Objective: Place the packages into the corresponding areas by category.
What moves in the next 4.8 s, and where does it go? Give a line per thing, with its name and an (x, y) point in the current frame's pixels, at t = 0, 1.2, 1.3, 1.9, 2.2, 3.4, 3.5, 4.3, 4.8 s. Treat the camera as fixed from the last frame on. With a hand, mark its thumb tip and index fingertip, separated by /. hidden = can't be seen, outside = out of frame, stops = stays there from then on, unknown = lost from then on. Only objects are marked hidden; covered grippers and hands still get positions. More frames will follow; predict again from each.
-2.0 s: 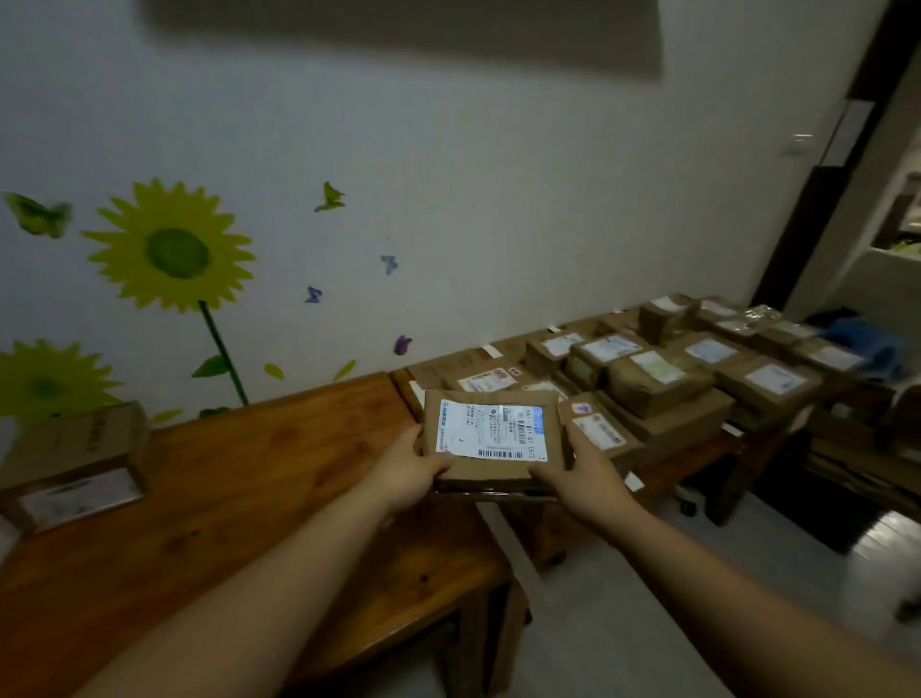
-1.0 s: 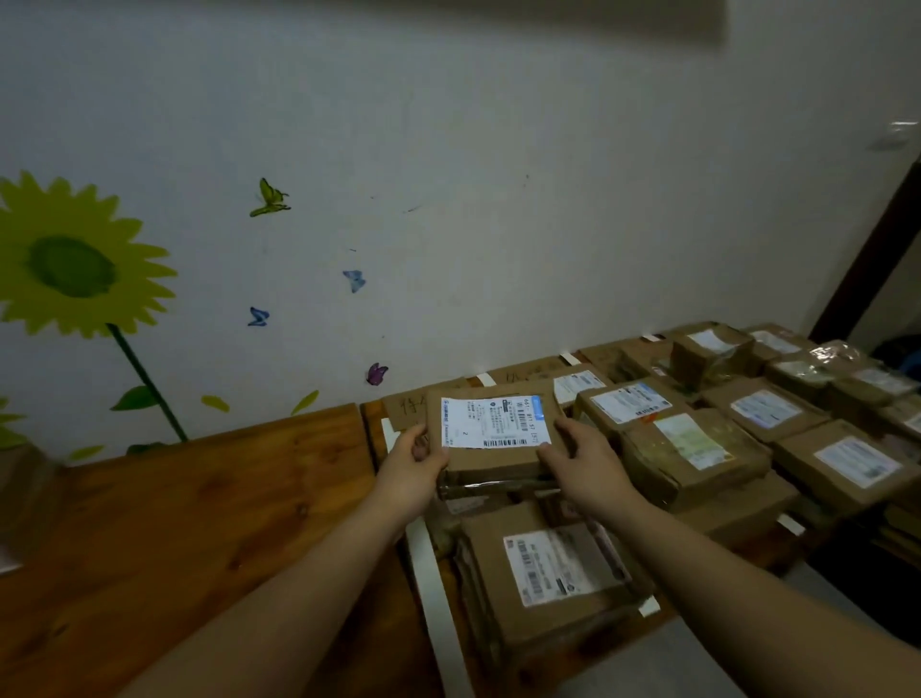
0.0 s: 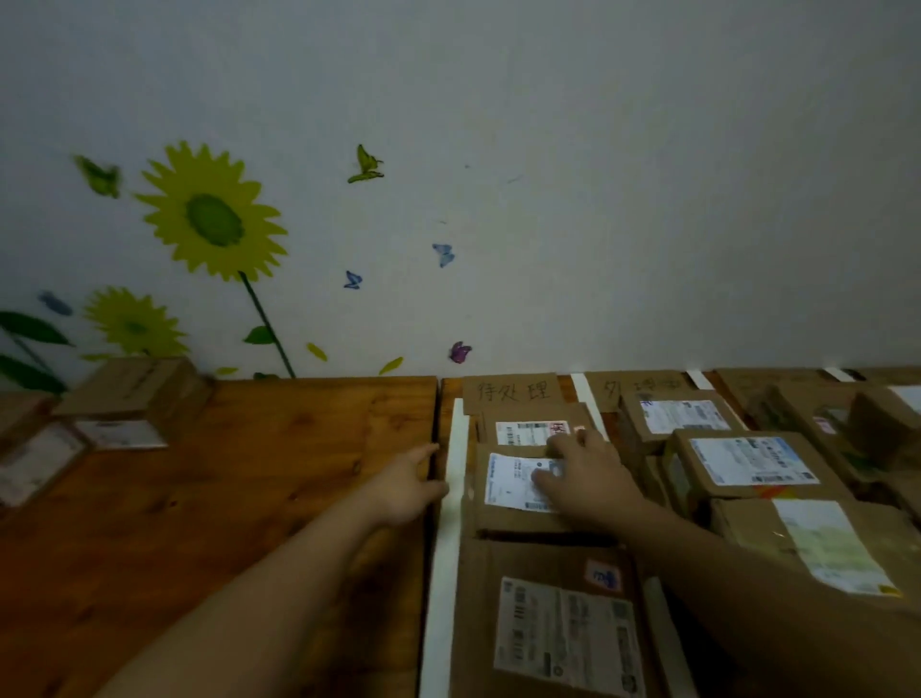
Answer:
flat cardboard box with white and blue label: (535, 489) hidden hidden hidden hidden (521, 461) stops
cardboard box with red dots: (29, 450) outside outside outside outside outside outside hidden hidden
left hand: (450, 479)/(439, 436) outside outside outside outside (15, 396)/(17, 350) (61, 421)/(61, 324) outside outside
right hand: (529, 467)/(544, 434) outside outside outside outside (177, 467)/(222, 444) (218, 479)/(254, 440) unknown

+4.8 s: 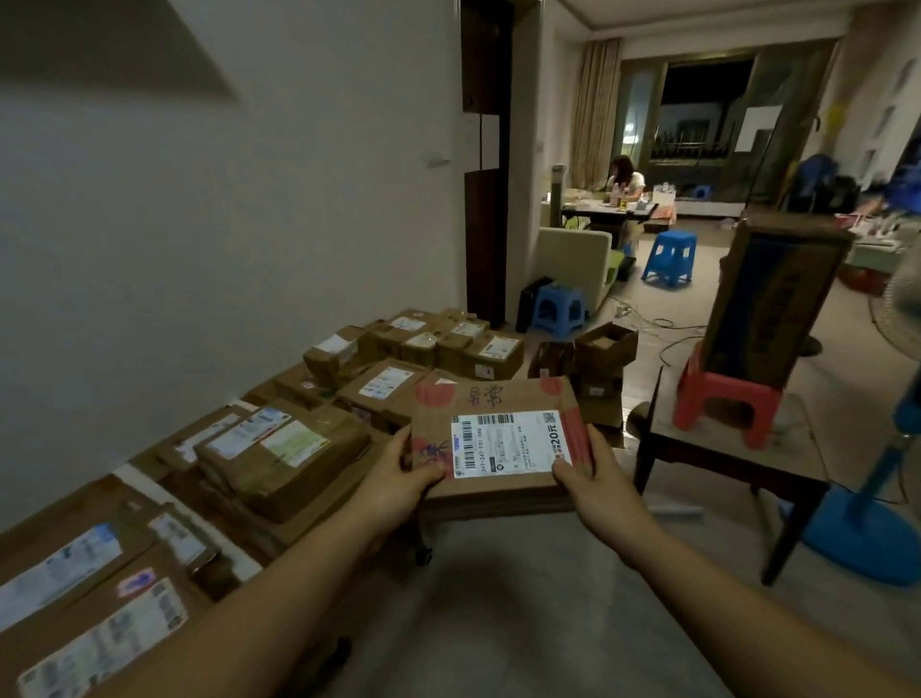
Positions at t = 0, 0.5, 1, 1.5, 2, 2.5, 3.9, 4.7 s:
cardboard box with red dots: (498, 443) (524, 353) (511, 319) (453, 300) (424, 300) (431, 303) hidden hidden
left hand: (445, 460)/(418, 421) (491, 348)/(473, 335) (498, 308)/(477, 308) (442, 294)/(428, 293) (418, 296)/(405, 294) (437, 304)/(415, 289) outside unknown
right hand: (554, 453)/(567, 414) (553, 337)/(567, 321) (543, 294)/(545, 283) (478, 276)/(474, 270) (443, 283)/(440, 278) (447, 293)/(436, 289) (72, 595)/(7, 596) unknown

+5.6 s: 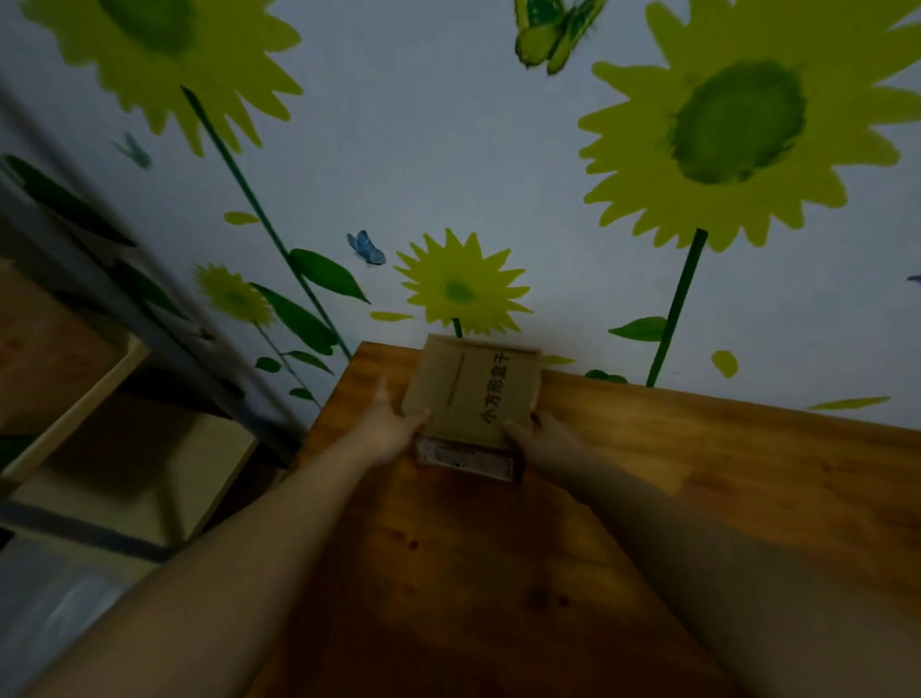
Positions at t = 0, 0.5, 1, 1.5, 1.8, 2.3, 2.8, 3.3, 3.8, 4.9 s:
small cardboard box with black Chinese print and red-edged sticker: (472, 404) (456, 407) (433, 464) (812, 630) hidden hidden hidden hidden hidden hidden
left hand: (427, 409)/(384, 376) (385, 398)/(402, 389) (288, 480)/(301, 394) outside/(690, 673) unknown
right hand: (502, 417)/(519, 411) (500, 380)/(487, 404) (460, 582)/(495, 534) outside unknown

